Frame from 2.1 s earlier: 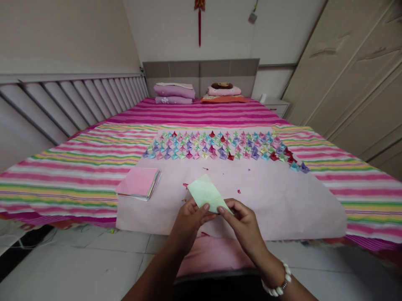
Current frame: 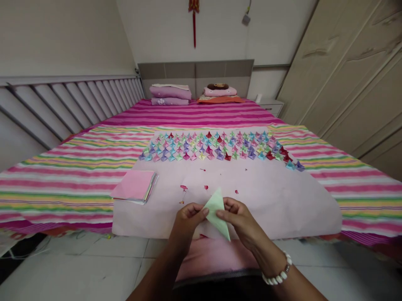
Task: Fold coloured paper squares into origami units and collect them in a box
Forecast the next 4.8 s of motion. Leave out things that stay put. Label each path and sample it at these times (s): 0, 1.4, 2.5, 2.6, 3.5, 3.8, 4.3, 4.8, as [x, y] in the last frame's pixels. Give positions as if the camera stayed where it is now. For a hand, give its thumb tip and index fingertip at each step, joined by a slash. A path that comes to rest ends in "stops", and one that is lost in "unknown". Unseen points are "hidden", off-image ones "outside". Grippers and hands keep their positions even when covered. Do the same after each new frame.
light green origami paper: [217, 212] [216, 215] [212, 218] [212, 218] [217, 223] stops
left hand: [210, 209]/[207, 212] [208, 209]/[209, 220] [209, 212]/[216, 221] [209, 212]/[216, 220] [213, 215]/[222, 222] [213, 216]/[222, 222] [213, 215]/[223, 222] [211, 214]/[212, 226]
right hand: [217, 211]/[216, 208] [217, 201]/[221, 216] [217, 201]/[221, 215] [217, 202]/[220, 215] [221, 193]/[225, 210] [220, 194]/[225, 210] [221, 195]/[225, 210] [217, 207]/[218, 209]

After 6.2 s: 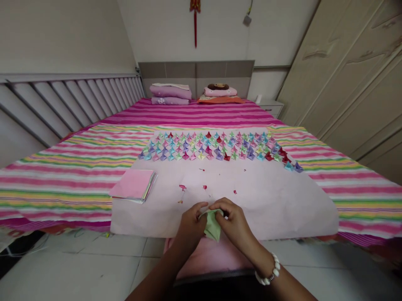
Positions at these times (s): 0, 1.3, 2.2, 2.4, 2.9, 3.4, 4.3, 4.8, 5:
light green origami paper: [212, 224] [216, 212] [209, 199] [209, 201] [207, 202] [208, 204] [211, 209] stops
left hand: [208, 217]/[211, 206] [211, 208]/[207, 212] [214, 212]/[213, 209] [211, 207]/[212, 204] [209, 209]/[204, 193] [204, 212]/[205, 208] [202, 213]/[211, 206] [208, 214]/[213, 212] [211, 216]/[213, 212]
right hand: [219, 214]/[208, 211] [214, 205]/[220, 210] [216, 199]/[216, 205] [213, 206]/[213, 209] [207, 216]/[204, 212] [208, 216]/[207, 216] [218, 203]/[219, 224] [220, 205]/[218, 225] [212, 212]/[212, 217]

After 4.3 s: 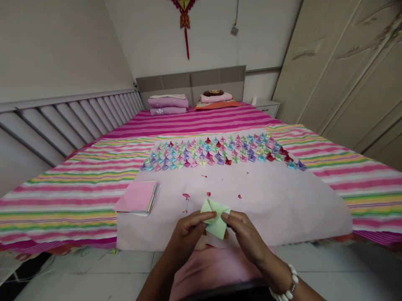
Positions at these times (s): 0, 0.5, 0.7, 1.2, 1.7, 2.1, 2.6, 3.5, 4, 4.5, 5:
light green origami paper: [215, 217] [214, 216] [216, 215] [217, 216] [219, 218] [213, 227] [215, 218] [209, 221] [212, 213] [211, 218] [217, 247]
left hand: [207, 223]/[216, 214] [213, 223]/[218, 221] [217, 225]/[218, 220] [211, 218]/[201, 197] [207, 218]/[200, 201] [219, 216]/[212, 221] [218, 223]/[214, 214] [214, 218]/[213, 223] [214, 217]/[213, 221] [212, 215]/[214, 220] [217, 253]/[217, 215]
right hand: [222, 211]/[225, 232] [224, 212]/[225, 234] [217, 221]/[218, 226] [216, 218]/[218, 224] [216, 218]/[217, 221] [209, 228]/[217, 233] [213, 219]/[218, 225] [219, 214]/[222, 224] [213, 219]/[211, 218] [213, 221]/[210, 216] [221, 244]/[216, 242]

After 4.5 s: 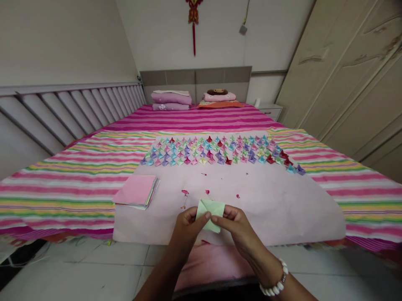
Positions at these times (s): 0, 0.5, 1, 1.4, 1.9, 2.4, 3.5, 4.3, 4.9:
light green origami paper: [210, 214] [215, 242] [216, 221] [212, 216] [215, 219] [216, 224] [215, 229] [214, 223] [212, 225]
left hand: [211, 211]/[212, 216] [215, 248]/[217, 212] [210, 221]/[207, 222] [210, 216]/[208, 218] [207, 219]/[209, 213] [202, 221]/[209, 223] [208, 224]/[203, 200] [207, 218]/[202, 198] [206, 217]/[201, 200]
right hand: [212, 217]/[209, 213] [219, 240]/[214, 237] [219, 216]/[211, 222] [218, 217]/[218, 216] [221, 215]/[219, 213] [226, 220]/[226, 220] [219, 230]/[217, 211] [221, 213]/[216, 203] [216, 224]/[213, 211]

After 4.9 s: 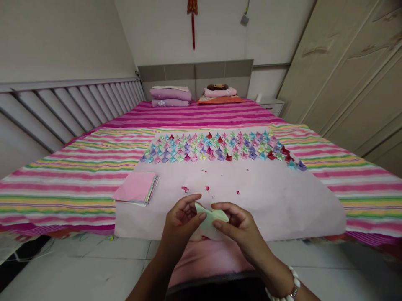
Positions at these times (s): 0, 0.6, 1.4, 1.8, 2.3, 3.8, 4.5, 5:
light green origami paper: [212, 222] [212, 220] [216, 218] [216, 217] [220, 215] [224, 209] [220, 205] [208, 181]
left hand: [205, 214]/[200, 196] [209, 217]/[204, 205] [216, 215]/[217, 218] [213, 212]/[213, 217] [220, 208]/[219, 212] [222, 212]/[220, 219] [221, 211]/[220, 220] [209, 185]/[206, 190]
right hand: [215, 221]/[212, 208] [214, 217]/[212, 216] [219, 214]/[220, 221] [223, 210]/[226, 219] [224, 207]/[225, 211] [226, 205]/[227, 210] [225, 203]/[227, 206] [232, 199]/[230, 192]

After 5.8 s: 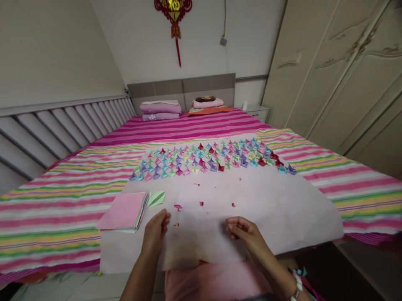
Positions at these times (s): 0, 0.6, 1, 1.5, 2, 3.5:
left hand: [169, 209]/[170, 213] [202, 268]/[177, 211] [221, 244]/[194, 206] [228, 212]/[214, 193] [230, 192]/[222, 179] [231, 173]/[224, 161]
right hand: [227, 224]/[226, 223] [257, 255]/[269, 213] [251, 246]/[262, 204] [387, 248]/[377, 245] [358, 197]/[352, 199] [266, 137]/[266, 136]

